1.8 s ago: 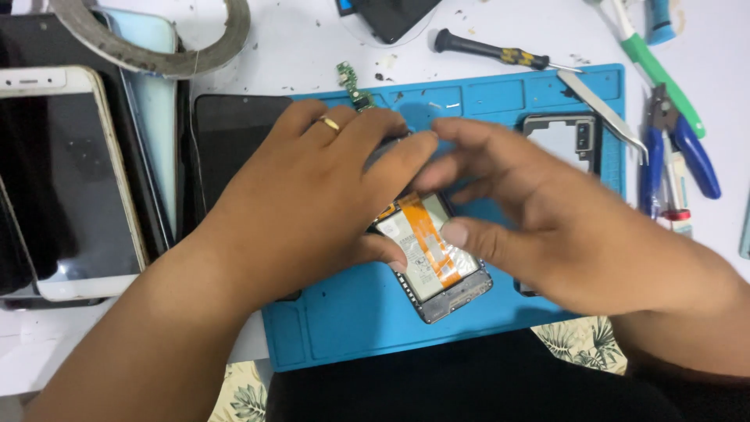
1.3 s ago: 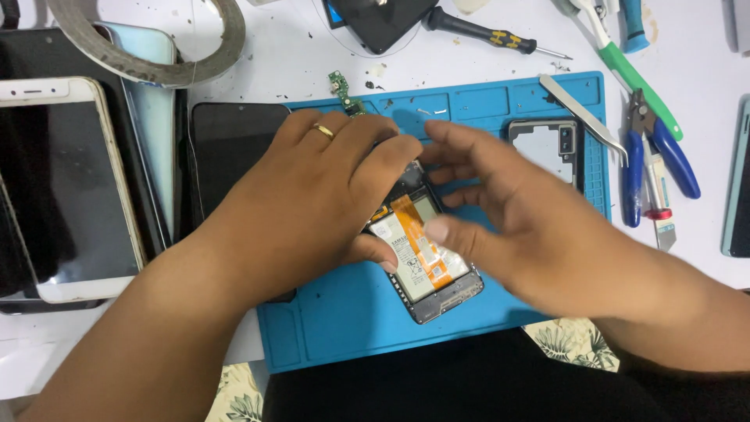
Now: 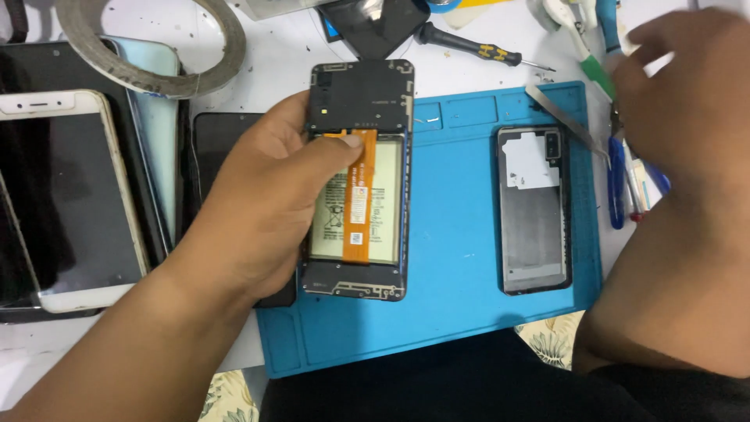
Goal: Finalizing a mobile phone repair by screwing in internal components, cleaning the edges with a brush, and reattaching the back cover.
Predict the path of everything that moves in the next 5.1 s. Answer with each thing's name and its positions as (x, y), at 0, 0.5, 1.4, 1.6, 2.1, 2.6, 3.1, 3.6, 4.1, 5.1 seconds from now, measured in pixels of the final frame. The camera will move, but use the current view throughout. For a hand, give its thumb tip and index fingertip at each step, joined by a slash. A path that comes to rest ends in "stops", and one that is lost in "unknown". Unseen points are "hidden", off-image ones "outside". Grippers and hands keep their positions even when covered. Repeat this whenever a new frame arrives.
black smartphone body: (359, 179) (356, 189) (323, 160) (325, 163) (320, 134) (306, 118) (311, 120) (290, 105) (337, 158) (353, 184)
green and white toothbrush: (589, 64) (586, 27) (447, 175) (446, 177) (466, 153) (454, 179) (522, 116) (568, 105) (405, 247) (405, 200)
left hand: (360, 141)/(371, 119) (376, 139)/(388, 118) (327, 110)/(341, 80) (335, 116)/(346, 91) (297, 91)/(302, 64) (264, 81)/(253, 55) (265, 82)/(248, 47) (252, 73)/(217, 31) (228, 91)/(360, 74) (228, 112)/(374, 61)
right hand: (618, 51)/(635, 40) (598, 52)/(582, 43) (486, 187)/(469, 170) (487, 197)/(466, 180) (506, 166)/(486, 145) (492, 189)/(477, 160) (546, 139)/(537, 111) (572, 118)/(564, 108) (461, 240)/(440, 236) (463, 203)/(452, 187)

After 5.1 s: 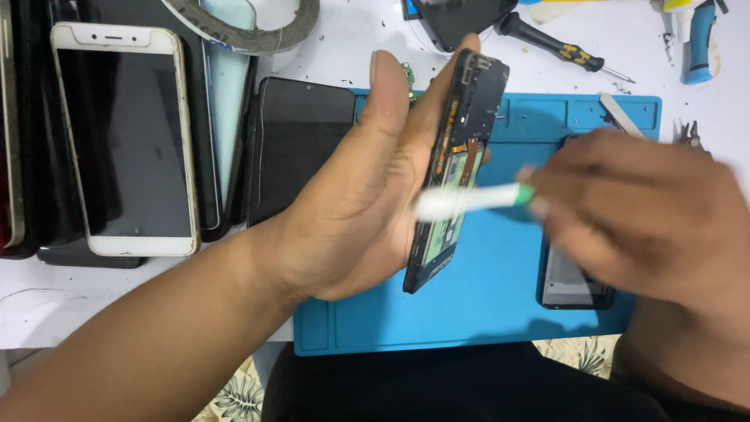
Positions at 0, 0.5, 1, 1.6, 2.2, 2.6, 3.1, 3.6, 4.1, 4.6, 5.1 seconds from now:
black smartphone body: (457, 170) (471, 189) (477, 188) (454, 162) (429, 130) (413, 125) (432, 163) (444, 181) (448, 181) (478, 212) (456, 171)
green and white toothbrush: (527, 195) (608, 97) (625, 86) (551, 182) (526, 223) (528, 253) (578, 181) (608, 93) (658, 53) (637, 74) (649, 157)
left hand: (374, 70)/(490, 40) (407, 74)/(523, 65) (416, 70)/(528, 78) (384, 44)/(513, 81) (383, 48)/(474, 69) (423, 86)/(416, 68) (464, 119)/(455, 102) (480, 145)/(473, 117) (476, 141)/(477, 112) (506, 222)/(520, 156) (484, 159)/(488, 83)
right hand: (544, 207)/(532, 188) (607, 123)/(613, 94) (620, 110)/(620, 81) (568, 188)/(551, 169) (549, 237)/(525, 223) (542, 265)/(511, 248) (581, 177)/(558, 156) (607, 109)/(599, 94) (641, 81)/(652, 55) (641, 80)/(634, 71) (646, 151)/(631, 144)

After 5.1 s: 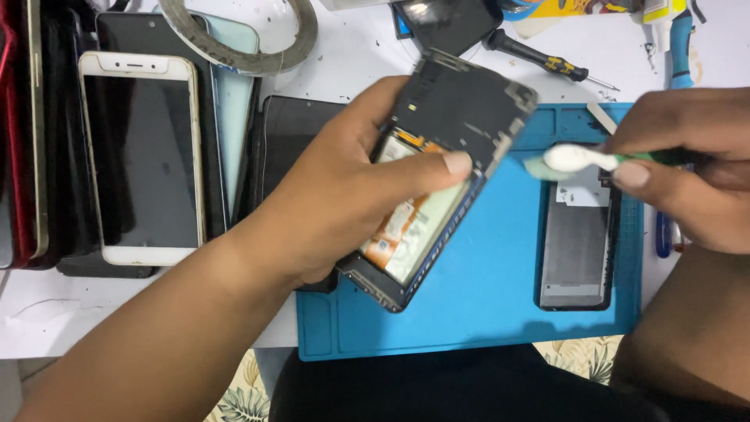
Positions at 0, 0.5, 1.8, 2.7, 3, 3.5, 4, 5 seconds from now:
black smartphone body: (438, 178) (431, 185) (409, 144) (432, 146) (445, 161) (493, 215) (489, 212) (495, 254)
green and white toothbrush: (627, 161) (599, 135) (603, 92) stops
black phone back cover: (578, 229) (578, 229) (578, 229) (646, 214) (631, 183) (494, 207) (471, 202) (483, 242)
left hand: (459, 167)/(467, 97) (459, 159)/(454, 103) (460, 157)/(412, 63) (445, 142)/(431, 81) (444, 139)/(447, 102) (426, 124)/(443, 118) (469, 182)/(477, 141) (481, 216)/(500, 213)
right hand: (623, 156)/(610, 149) (578, 149)/(585, 127) (570, 164)/(608, 147) (672, 182)/(664, 161) (696, 152)/(688, 130) (558, 173)/(544, 163) (535, 172)/(540, 188) (532, 172)/(530, 184)

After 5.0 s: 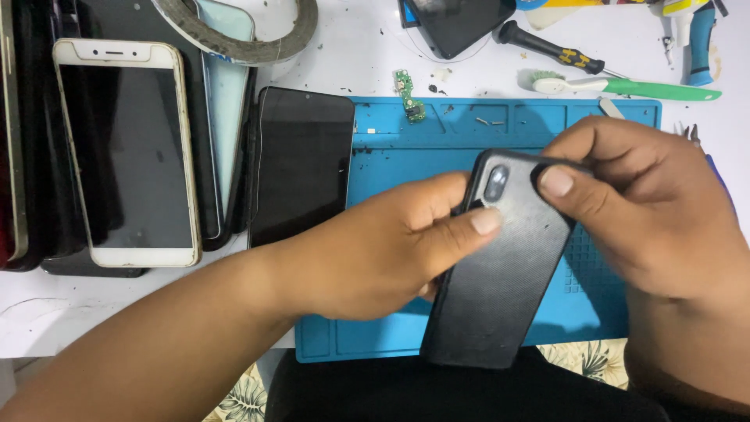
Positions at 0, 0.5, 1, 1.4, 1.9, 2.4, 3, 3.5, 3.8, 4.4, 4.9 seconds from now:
black smartphone body: (504, 258) (500, 252) (499, 241) (484, 166) (553, 121) (522, 106) (539, 116) (523, 133) (481, 146) (487, 163) (499, 196)
black phone back cover: (505, 258) (500, 252) (499, 241) (484, 166) (553, 121) (521, 106) (538, 116) (522, 133) (481, 146) (487, 163) (499, 196)
left hand: (494, 221)/(510, 215) (496, 224)/(523, 221) (495, 209)/(520, 208) (464, 136)/(486, 124) (502, 225)/(427, 260) (500, 217)/(446, 252) (483, 181)/(463, 256) (471, 156)/(457, 235) (430, 111)/(379, 181) (445, 126)/(462, 183) (472, 167)/(481, 196)
right hand: (545, 171)/(541, 183) (538, 186)/(547, 222) (572, 156)/(565, 207) (514, 205)/(550, 244) (580, 151)/(544, 193) (543, 189)/(535, 259) (552, 206)/(563, 267) (535, 241)/(546, 287) (505, 259)/(526, 289) (518, 225)/(525, 264) (551, 205)/(554, 246)

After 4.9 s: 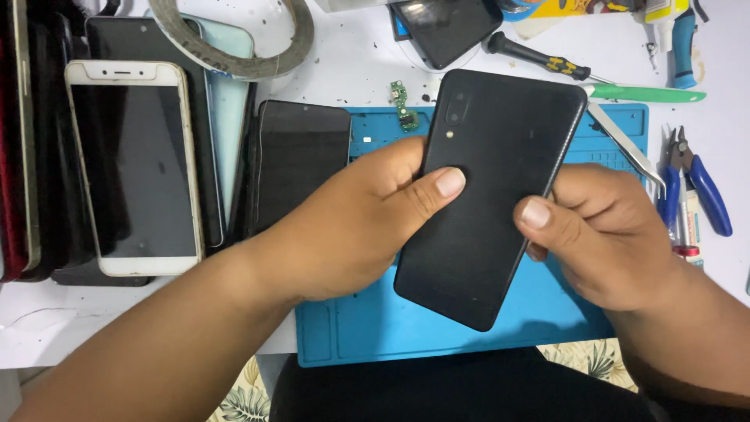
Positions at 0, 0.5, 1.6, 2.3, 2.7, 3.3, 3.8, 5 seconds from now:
black smartphone body: (486, 197) (475, 275) (526, 234) (515, 224) (508, 215) (503, 211) (588, 206) (540, 226)
black phone back cover: (486, 197) (475, 275) (526, 238) hidden hidden hidden hidden hidden
left hand: (458, 171)/(469, 197) (472, 183)/(415, 230) (485, 246)/(537, 219) (476, 269)/(516, 216) (459, 260)/(497, 205) (454, 248)/(497, 200) (472, 237)/(528, 197) (415, 192)/(492, 161)
right hand: (536, 204)/(543, 244) (520, 218)/(522, 246) (541, 257)/(553, 235) (535, 261)/(531, 214) (546, 245)/(535, 213) (588, 244)/(576, 198) (660, 253)/(661, 194) (644, 272)/(631, 243)

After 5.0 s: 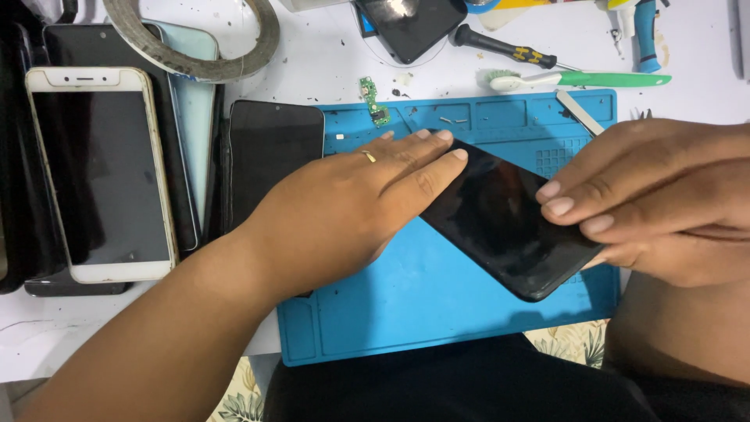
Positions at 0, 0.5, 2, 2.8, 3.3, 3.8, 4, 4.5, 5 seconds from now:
black smartphone body: (504, 217) (527, 261) (464, 212) (470, 208) (468, 206) (469, 205) (468, 206) (468, 206) (467, 192)
left hand: (386, 190)/(456, 156) (420, 213)/(480, 192) (439, 255)/(450, 205) (431, 248)/(437, 199) (429, 246)/(429, 196) (428, 244)/(431, 198) (430, 246)/(431, 200) (430, 247)/(431, 202) (442, 245)/(438, 188)
right hand: (603, 256)/(588, 228) (576, 242)/(515, 224) (480, 241)/(471, 199) (532, 229)/(502, 187) (535, 214)/(515, 203) (557, 214)/(522, 197) (553, 215)/(522, 201) (573, 212)/(518, 200) (550, 200)/(504, 162)

